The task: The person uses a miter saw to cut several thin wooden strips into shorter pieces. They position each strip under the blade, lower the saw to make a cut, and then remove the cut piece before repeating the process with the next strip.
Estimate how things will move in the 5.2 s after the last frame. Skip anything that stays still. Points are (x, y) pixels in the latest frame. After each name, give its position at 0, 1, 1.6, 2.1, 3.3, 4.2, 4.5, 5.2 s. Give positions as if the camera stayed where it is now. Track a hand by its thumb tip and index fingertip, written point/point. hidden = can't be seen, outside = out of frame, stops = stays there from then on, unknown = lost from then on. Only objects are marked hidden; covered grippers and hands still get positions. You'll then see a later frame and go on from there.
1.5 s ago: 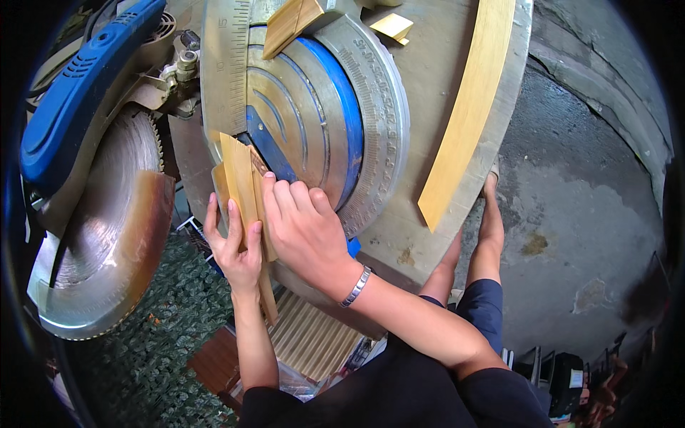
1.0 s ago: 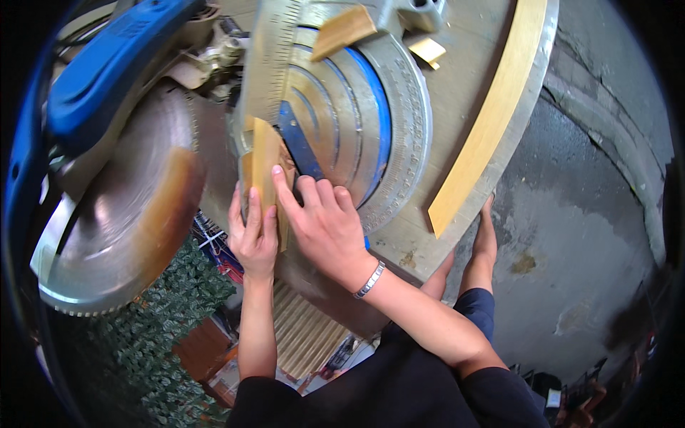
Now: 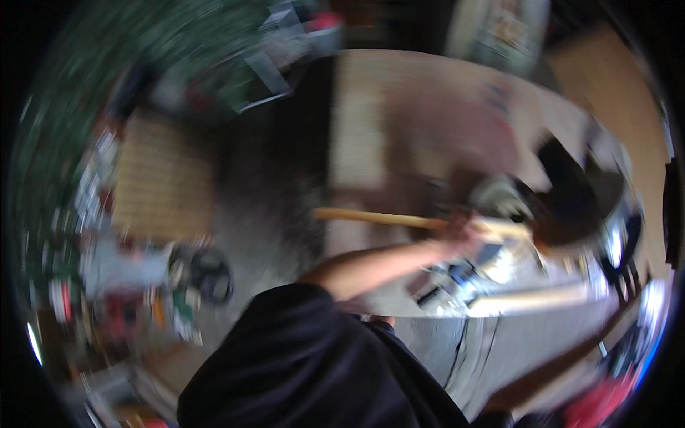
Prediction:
thin wooden strip: (428, 224) (425, 208) (417, 197) (436, 202) (421, 230) stops
miter saw with blue handle: (578, 209) hidden hidden hidden (557, 247) (548, 253) stops
right hand: (624, 268)/(619, 261) (467, 177)/(469, 178) (447, 172)/(448, 172) (509, 165)/(507, 168) (615, 289)/(609, 275) (607, 299)/(600, 285) (605, 303)/(598, 291) (603, 309)/(597, 298)

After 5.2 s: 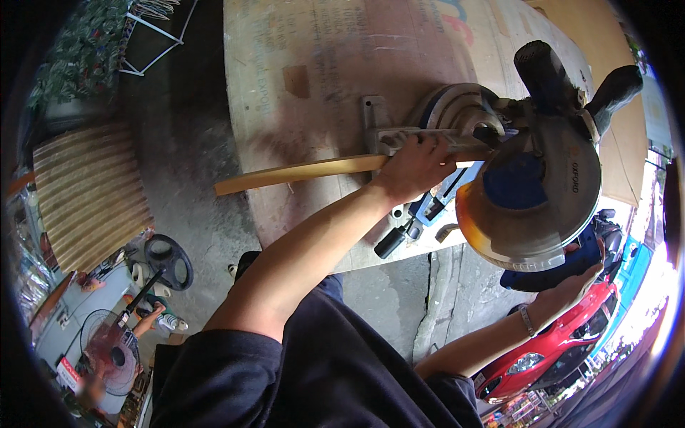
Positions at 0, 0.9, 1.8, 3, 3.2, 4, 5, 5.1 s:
thin wooden strip: (358, 164) (354, 164) (350, 167) (358, 159) (359, 152) (348, 151) (389, 277) (400, 292)
miter saw with blue handle: (533, 187) (529, 187) (524, 194) (509, 186) (550, 166) (586, 143) stops
left hand: (439, 169)/(452, 158) (440, 168)/(451, 156) (439, 172)/(453, 159) (438, 169)/(451, 159) (431, 160)/(451, 149) (413, 163)/(430, 146) (285, 278)/(284, 262) (296, 287)/(296, 273)
right hand: (603, 266)/(593, 245) (594, 269)/(584, 254) (582, 284)/(578, 261) (556, 276)/(565, 256) (621, 206)/(615, 200) (426, 173)/(446, 151) (482, 321)/(484, 301) (485, 333)/(487, 316)

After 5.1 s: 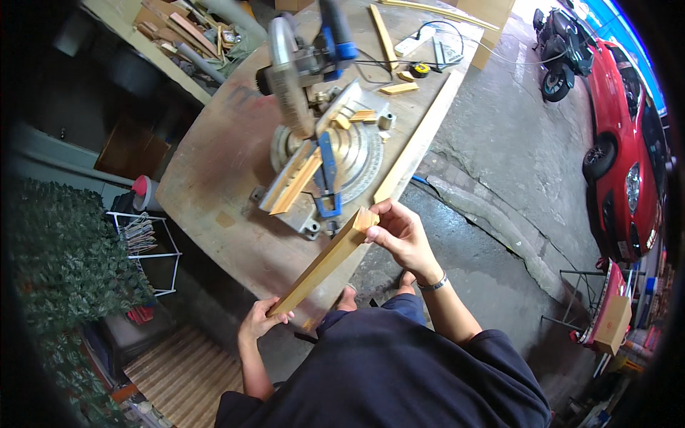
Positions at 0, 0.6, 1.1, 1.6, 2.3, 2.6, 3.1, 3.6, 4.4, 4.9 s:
thin wooden strip: (324, 264) (446, 257) (438, 223) (398, 202) (435, 134) (437, 116) (436, 109) (432, 113) stops
thin wooden strip: (383, 37) (383, 37) (383, 37) (383, 37) (383, 37) (383, 37) (383, 37) (385, 26) (432, 141) (326, 250)
left hand: (289, 315)/(291, 309) (343, 278)/(341, 262) (324, 253)/(326, 242) (343, 239)/(341, 219) (434, 150)/(421, 142) (433, 134)/(420, 127) (432, 118)/(418, 112) (443, 135)/(445, 143) (437, 157)/(420, 154) (330, 266)/(319, 248)
right hand: (372, 228)/(368, 218) (527, 221)/(521, 205) (524, 183)/(507, 166) (468, 133)/(461, 144) (467, 80)/(468, 86) (465, 34)/(466, 39) (389, 31)/(379, 33) (386, 26)/(378, 25) (441, 142)/(430, 133) (360, 203)/(358, 196)

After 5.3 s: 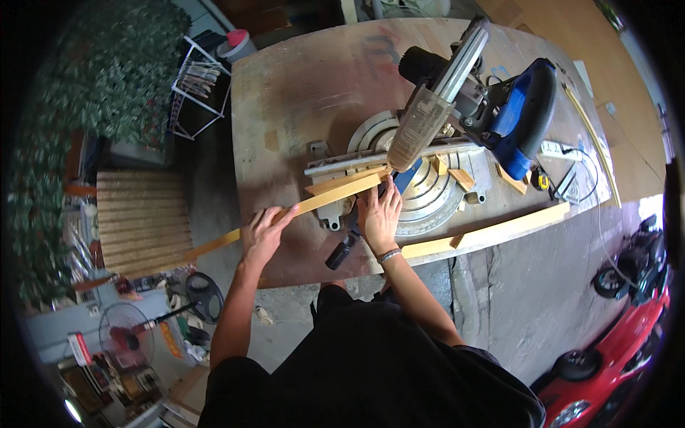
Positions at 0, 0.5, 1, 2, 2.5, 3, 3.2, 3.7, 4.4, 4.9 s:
thin wooden strip: (294, 211) (309, 186) (324, 176) (338, 171) (312, 180) (315, 185) (320, 188) (318, 192) (308, 189) (305, 189)
miter saw with blue handle: (455, 96) (455, 96) (455, 96) (455, 96) (455, 96) (462, 107) (479, 112) (484, 128) (409, 158) (404, 159)
left hand: (279, 221)/(296, 204) (301, 194)/(324, 181) (312, 182)/(334, 175) (326, 180)/(339, 171) (359, 188)/(379, 167) (370, 181)/(389, 169) (365, 186)/(390, 168) (371, 189)/(392, 167) (367, 184)/(383, 167) (367, 182)/(382, 164)
right hand: (361, 201)/(378, 174) (356, 200)/(380, 185) (339, 192)/(378, 177) (344, 190)/(381, 169) (370, 201)/(389, 180) (569, 58)/(560, 93) (576, 62)/(564, 89) (592, 95)/(579, 109) (552, 189)/(538, 174) (547, 194)/(533, 175)

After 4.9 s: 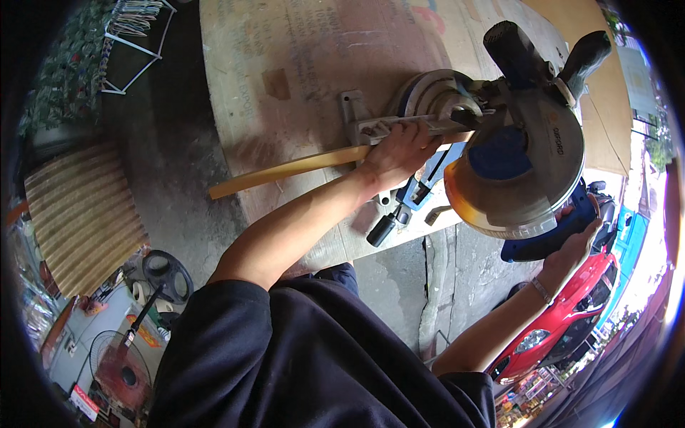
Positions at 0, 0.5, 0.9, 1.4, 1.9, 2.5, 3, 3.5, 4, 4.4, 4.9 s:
right hand: (601, 218)/(588, 194) (601, 218)/(588, 199) (601, 217)/(588, 194) (597, 224)/(585, 197) (596, 226)/(584, 199) (595, 227)/(582, 201) (590, 231)/(580, 205) (590, 232)/(578, 205) (588, 235)/(577, 207) (586, 236)/(574, 211) (586, 238)/(575, 213)

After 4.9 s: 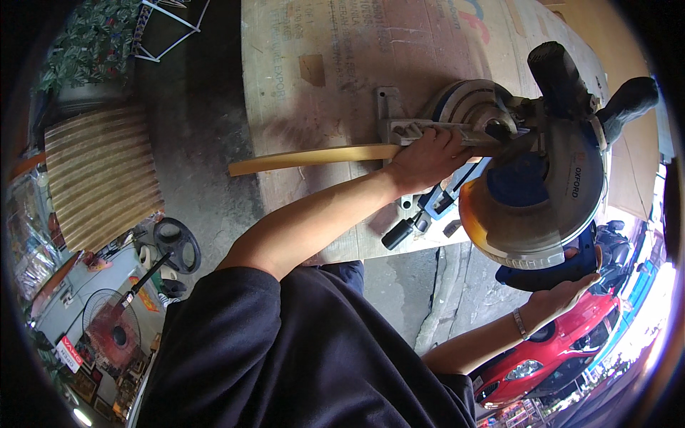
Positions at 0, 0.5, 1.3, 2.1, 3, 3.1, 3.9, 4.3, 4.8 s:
thin wooden strip: (364, 152) (364, 152) (363, 152) (363, 152) (364, 154) (365, 154) (370, 140) (372, 143) (380, 142)
miter saw with blue handle: (537, 187) (536, 188) (534, 188) (531, 188) (519, 188) (517, 189) (575, 141) (592, 157) (592, 157)
left hand: (451, 160)/(473, 148) (452, 160)/(474, 146) (451, 160)/(474, 146) (454, 158)/(488, 151) (448, 168)/(475, 152) (447, 167)/(474, 152) (437, 150)/(471, 143) (427, 150)/(448, 133) (328, 164)/(322, 129)
right hand: (600, 279)/(594, 250) (598, 282)/(591, 253) (595, 283)/(590, 253) (590, 286)/(589, 254) (570, 294)/(570, 258) (567, 294)/(567, 259) (652, 180)/(632, 178) (546, 237)/(553, 233) (422, 170)/(448, 148)

